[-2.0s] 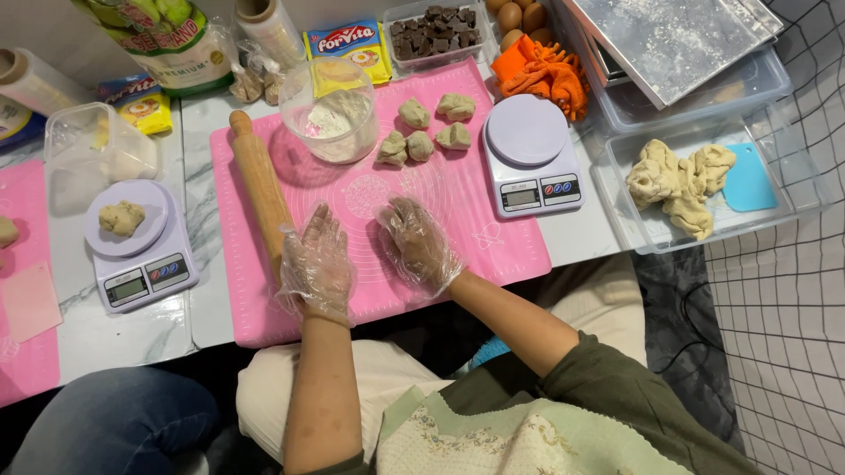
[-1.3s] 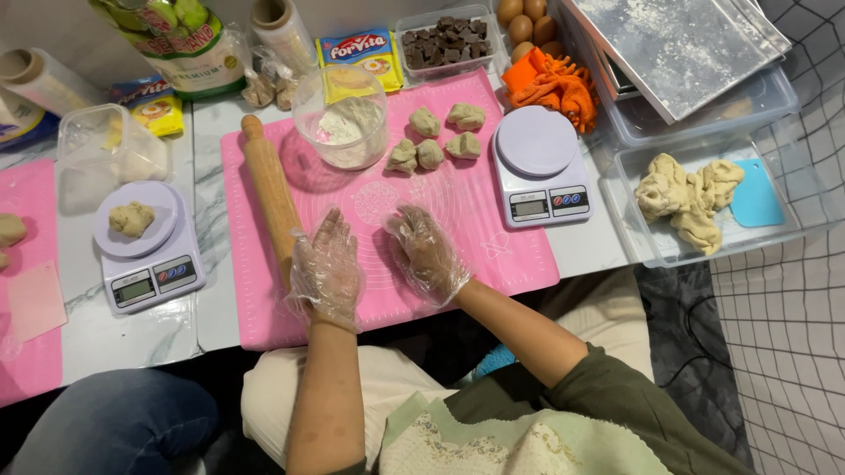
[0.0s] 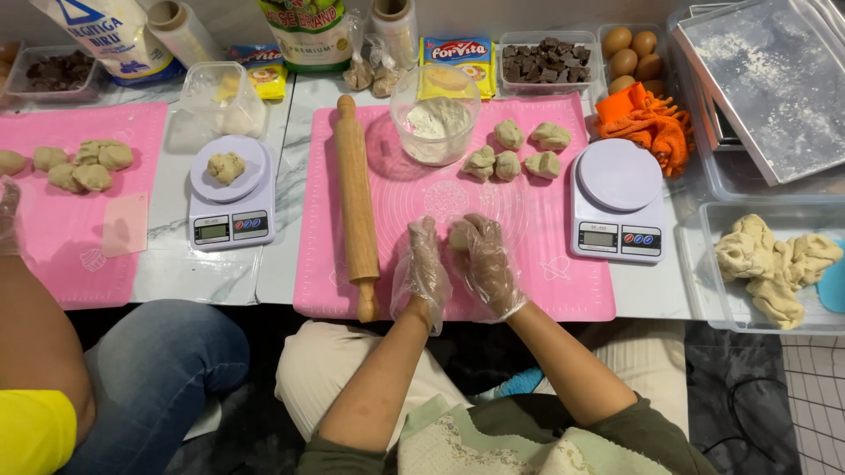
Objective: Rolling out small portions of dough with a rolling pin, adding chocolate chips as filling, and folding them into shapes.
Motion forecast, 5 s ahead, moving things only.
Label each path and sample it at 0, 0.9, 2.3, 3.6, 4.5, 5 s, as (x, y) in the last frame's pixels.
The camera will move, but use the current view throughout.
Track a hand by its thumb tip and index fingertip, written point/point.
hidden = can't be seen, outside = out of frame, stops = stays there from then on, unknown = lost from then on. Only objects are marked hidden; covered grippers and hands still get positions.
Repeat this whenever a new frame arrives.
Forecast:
small dough ball: (462, 237) (463, 250) (460, 249) (474, 255) stops
left hand: (407, 222)/(426, 216) (392, 229)/(418, 215) (391, 219)/(418, 208) stops
right hand: (444, 244)/(451, 222) (472, 230)/(462, 226) (447, 253)/(452, 220) (458, 255)/(457, 239) (459, 255)/(458, 240) (457, 240)/(459, 245)

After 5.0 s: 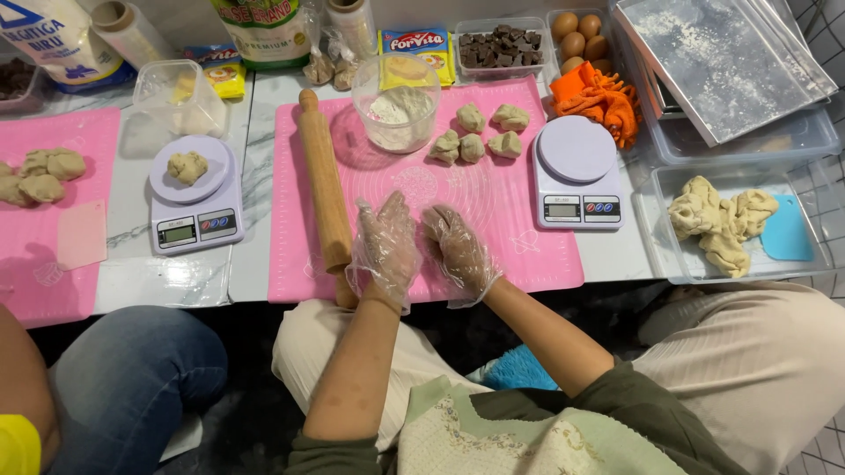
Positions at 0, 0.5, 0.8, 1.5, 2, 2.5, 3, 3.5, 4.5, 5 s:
small dough ball: (437, 231) (428, 233) (425, 232) (426, 232) (424, 227) (432, 211) (438, 218) (448, 214) (433, 235) (443, 242)
left hand: (350, 205)/(389, 189) (349, 204)/(391, 191) (349, 206)/(390, 193) (347, 206)/(385, 192) (346, 204)/(382, 189) (405, 212)/(417, 197) (397, 200)/(420, 200) (371, 209)/(379, 195) (368, 198)/(383, 187) (338, 221)/(372, 209)
right hand: (422, 217)/(424, 222) (411, 219)/(419, 229) (410, 224)/(414, 234) (413, 239)/(409, 233) (416, 213)/(432, 232) (430, 194)/(422, 178) (443, 214)/(431, 188) (427, 225)/(429, 232) (423, 244)/(415, 222) (428, 246)/(422, 247)

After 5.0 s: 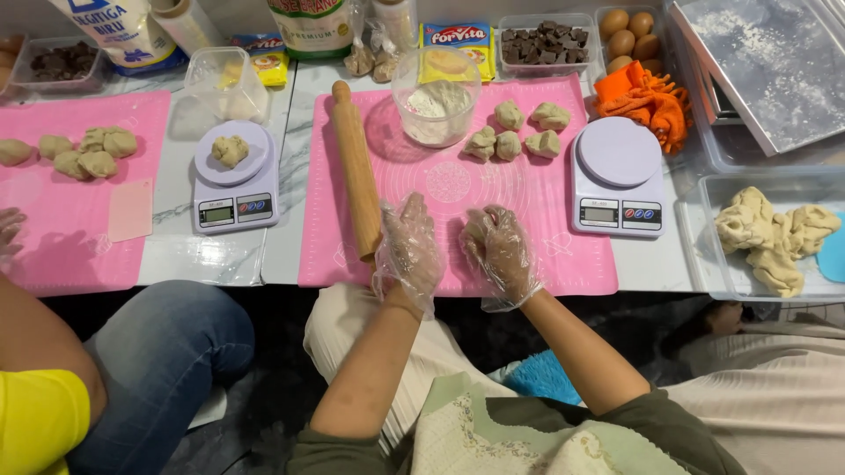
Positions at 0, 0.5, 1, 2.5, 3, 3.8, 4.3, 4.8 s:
small dough ball: (479, 232) (484, 226) (482, 232) (483, 232) (478, 223) (458, 216) (456, 200) (449, 218)
left hand: (377, 205)/(409, 195) (379, 215)/(409, 205) (376, 221)/(406, 210) (380, 220)/(408, 209) (420, 225)/(436, 210) (428, 221)/(454, 198) (414, 205)/(425, 192) (435, 208)/(445, 190)
right hand: (464, 236)/(458, 236) (468, 231)/(469, 211) (469, 238)/(467, 224) (472, 251)/(463, 225) (473, 219)/(472, 200) (478, 204)/(462, 198) (464, 203)/(454, 194) (462, 232)/(455, 204)

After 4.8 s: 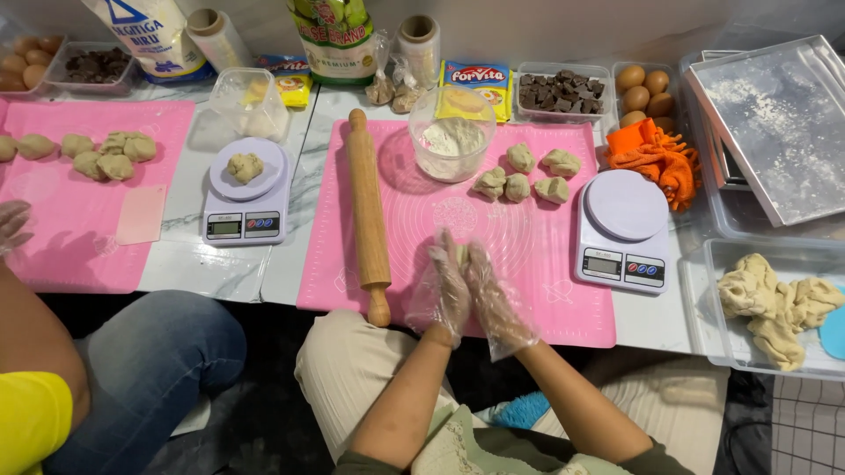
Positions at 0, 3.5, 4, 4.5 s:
small dough ball: (461, 255) hidden hidden (479, 248)
left hand: (449, 246)/(459, 227) (409, 248)/(416, 228) (420, 254)/(432, 228) (433, 249)/(439, 222)
right hand: (472, 269)/(468, 241) (472, 232)/(476, 229) (475, 248)/(470, 226) (469, 246)/(472, 227)

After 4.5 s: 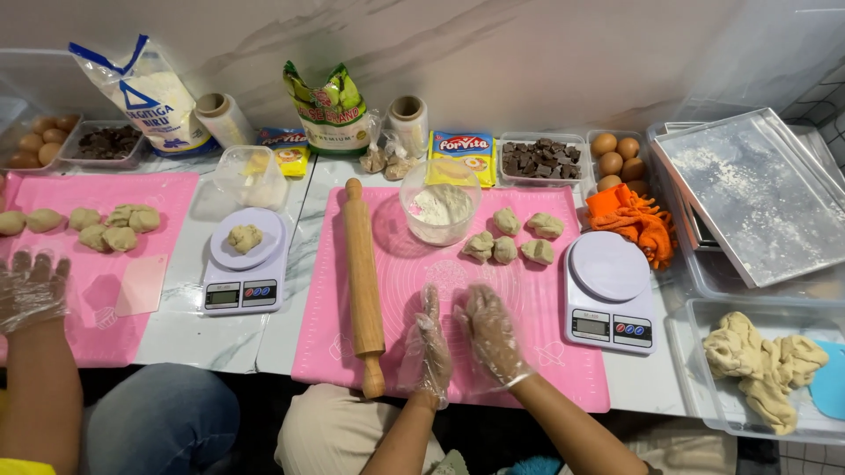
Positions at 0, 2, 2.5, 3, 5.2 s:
left hand: (426, 319)/(431, 291) (457, 325)/(462, 295) (425, 316)/(441, 286) (433, 334)/(443, 296) (446, 333)/(434, 299)
right hand: (461, 315)/(462, 296) (518, 311)/(488, 284) (510, 295)/(491, 273) (461, 318)/(445, 303) (484, 289)/(476, 275)

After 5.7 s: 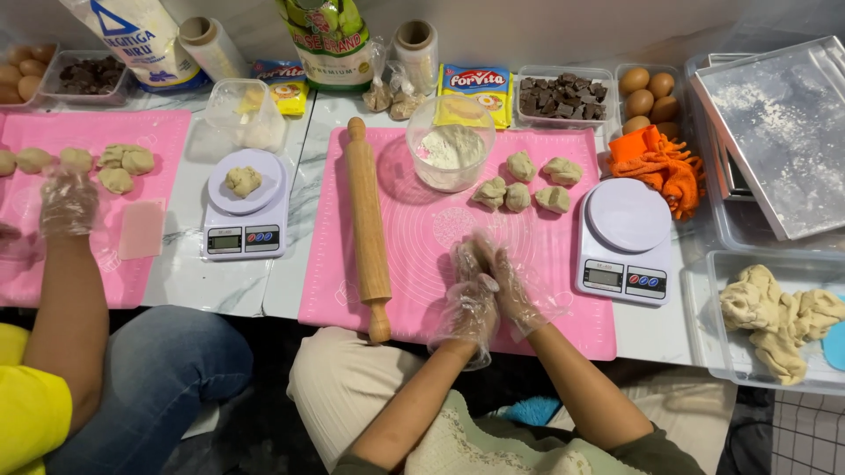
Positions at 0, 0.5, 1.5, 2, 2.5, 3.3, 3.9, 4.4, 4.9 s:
left hand: (476, 298)/(474, 285) (478, 299)/(464, 268) (475, 270)/(483, 275) (477, 268)/(484, 274) (456, 259)/(458, 236) (420, 251)/(428, 227) (414, 254)/(423, 234) (413, 262)/(420, 239) (410, 253)/(420, 238)
right hand: (496, 237)/(471, 227) (534, 215)/(491, 215) (496, 240)/(467, 255) (493, 244)/(468, 253) (479, 261)/(460, 257) (454, 265)/(456, 259) (466, 281)/(468, 251) (459, 294)/(460, 260) (450, 281)/(448, 248)

